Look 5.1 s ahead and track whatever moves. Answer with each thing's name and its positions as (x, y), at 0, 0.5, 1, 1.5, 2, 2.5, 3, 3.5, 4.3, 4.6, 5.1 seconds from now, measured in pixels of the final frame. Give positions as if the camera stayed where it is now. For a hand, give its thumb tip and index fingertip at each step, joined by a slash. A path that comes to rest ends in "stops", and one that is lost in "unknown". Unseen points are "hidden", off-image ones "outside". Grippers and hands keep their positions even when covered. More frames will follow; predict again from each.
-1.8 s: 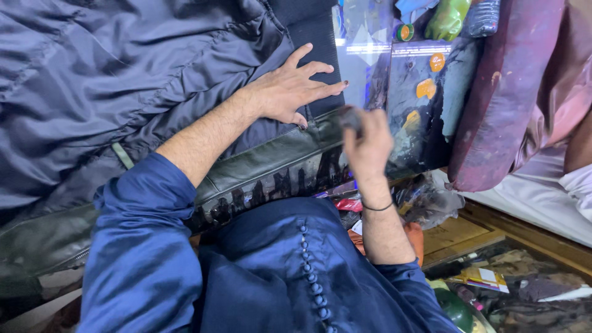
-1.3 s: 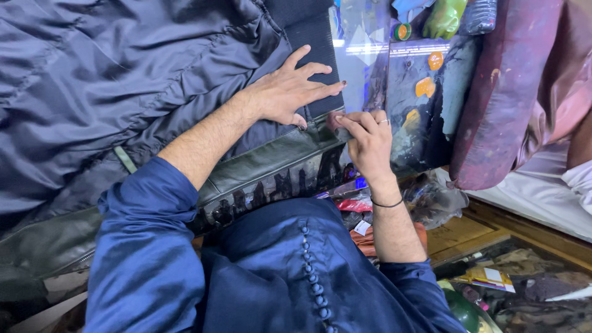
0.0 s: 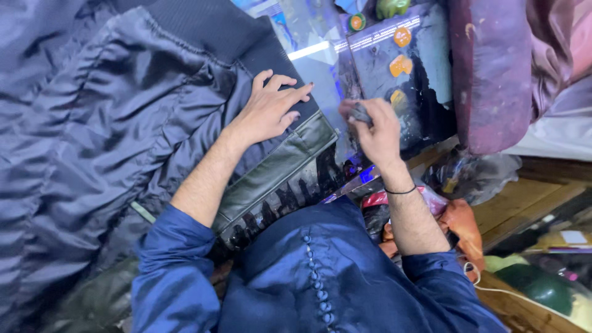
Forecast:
dark green leather jacket with navy lining: (116, 139) (119, 140) (102, 127) (106, 119) (115, 115) (127, 115) (125, 117) (112, 114) (108, 114) (102, 118) (81, 125)
small stained sponge pad: (354, 112) (343, 107) (301, 130) (335, 120) (347, 141) (309, 166) (309, 169) (345, 142) (325, 153) (328, 138) (372, 157)
left hand: (295, 118)/(312, 83) (313, 101)/(317, 83) (309, 99)/(316, 77) (307, 98)/(315, 78) (311, 105)/(315, 96) (310, 109)/(314, 97) (310, 109)/(315, 96) (312, 108)/(314, 97) (312, 108)/(315, 97) (308, 105)/(314, 91) (291, 26)/(286, 13)
right hand: (359, 115)/(355, 102) (341, 116)/(341, 101) (303, 144)/(300, 124) (332, 128)/(337, 120) (344, 147)/(347, 135) (314, 176)/(312, 155) (313, 183)/(312, 163) (338, 151)/(343, 138) (330, 162)/(327, 144) (333, 143)/(332, 126) (372, 154)/(371, 146)

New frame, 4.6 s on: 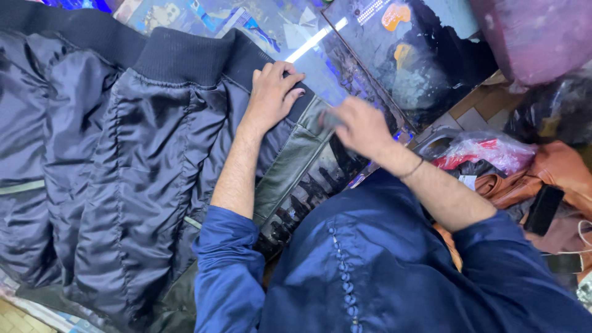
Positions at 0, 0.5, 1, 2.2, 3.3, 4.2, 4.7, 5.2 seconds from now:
dark green leather jacket with navy lining: (130, 162) (121, 171) (130, 184) (184, 161) (192, 169) (182, 232) (166, 242) (144, 226)
small stained sponge pad: (329, 120) (388, 125) (379, 132) outside (442, 20) (434, 55) (407, 79) (262, 203)
left hand: (301, 94)/(303, 79) (261, 26)/(250, 16) (278, 134)/(271, 113) (248, 256)/(224, 248) (249, 257)/(226, 250) (236, 253)/(218, 245) (244, 244)/(235, 234) (240, 270)/(233, 260)
right hand: (337, 124)/(329, 107) (386, 123)/(384, 115) (376, 134)/(367, 128) (432, 1)/outside (434, 35)/(427, 27) (430, 61)/(420, 54) (404, 84)/(395, 75) (282, 202)/(260, 202)

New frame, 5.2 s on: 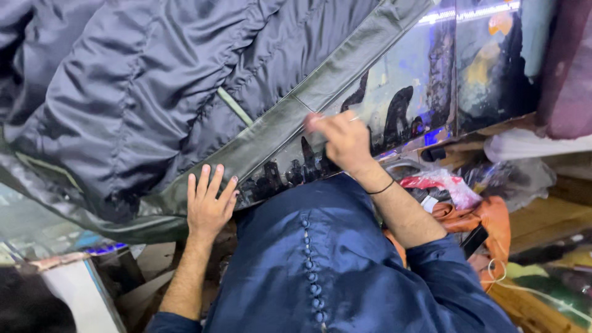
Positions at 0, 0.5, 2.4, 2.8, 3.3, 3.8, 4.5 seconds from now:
dark green leather jacket with navy lining: (148, 93) (146, 70) (152, 21) (154, 21) (154, 21) (150, 23) (145, 56)
small stained sponge pad: (314, 126) (324, 113) (444, 12) (428, 21) outside outside (464, 33)
right hand: (332, 134)/(317, 122) (340, 106)/(328, 102) (446, 27)/(449, 10) (430, 39)/(435, 16) (466, 8)/outside outside (457, 37)/(462, 25)

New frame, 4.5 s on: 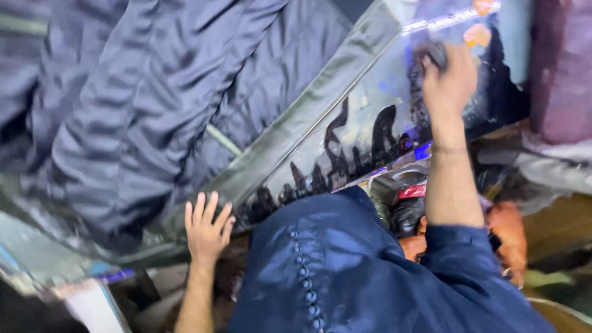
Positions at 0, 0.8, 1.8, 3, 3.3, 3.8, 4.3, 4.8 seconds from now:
dark green leather jacket with navy lining: (139, 102) (168, 172) (187, 172) (163, 192) (150, 206) (162, 195) (163, 185) (133, 167)
small stained sponge pad: (432, 56) (251, 203) (259, 192) (195, 258) (199, 251) (192, 254) (255, 191) (317, 145)
left hand: (233, 218)/(229, 204) (221, 256)/(217, 254) (192, 254)/(199, 244) (189, 255)/(207, 239) (178, 286)/(203, 256) (183, 266)/(200, 254) (168, 270)/(181, 257) (231, 204)/(232, 196)
right hand: (426, 60)/(429, 49) (262, 207)/(245, 195) (273, 188)/(255, 187) (213, 252)/(196, 249) (212, 252)/(195, 246) (207, 247)/(196, 245) (263, 193)/(249, 189) (335, 154)/(320, 140)

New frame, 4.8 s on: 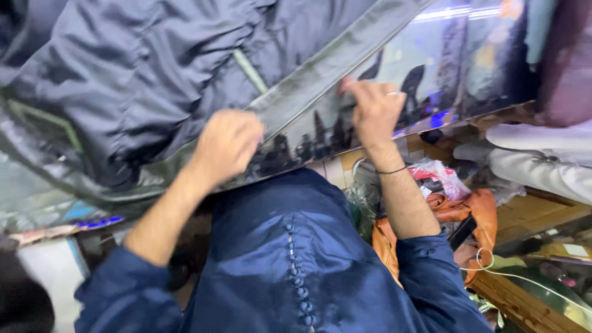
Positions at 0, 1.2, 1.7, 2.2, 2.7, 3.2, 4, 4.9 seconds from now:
dark green leather jacket with navy lining: (148, 79) hidden hidden (197, 49) (197, 49) (199, 93) (215, 101) (194, 99)
small stained sponge pad: (347, 93) (534, 54) (521, 45) (491, 72) (513, 67) (449, 81) (256, 160) (270, 139)
right hand: (364, 105)/(352, 86) (549, 39)/(546, 34) (523, 43)/(529, 36) (502, 73)/(502, 63) (514, 65)/(515, 54) (441, 88)/(447, 75) (262, 161)/(247, 155) (286, 136)/(269, 124)

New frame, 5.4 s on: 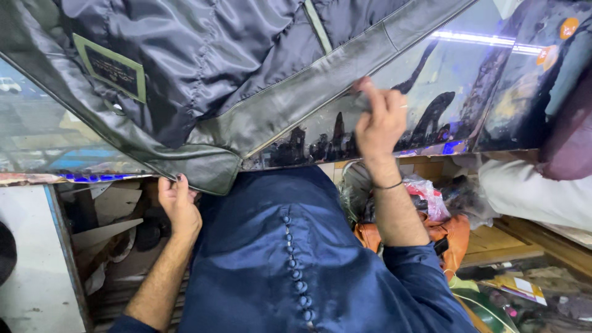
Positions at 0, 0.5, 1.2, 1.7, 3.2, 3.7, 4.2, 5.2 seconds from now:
dark green leather jacket with navy lining: (208, 69) (207, 67) (222, 64) (211, 58) outside hidden hidden outside
small stained sponge pad: (362, 94) (390, 73) (317, 114) (433, 50) outside (575, 94) (569, 93) (573, 109)
left hand: (181, 173)/(181, 170) (187, 172)/(177, 167) (203, 167)/(183, 164) (203, 167)/(183, 164) (148, 135)/(148, 144) unknown
right hand: (353, 110)/(344, 91) (379, 93)/(379, 66) (330, 123)/(316, 115) (433, 60)/(417, 50) outside (567, 94)/(584, 88) (564, 94)/(574, 88) (563, 107)/(577, 101)

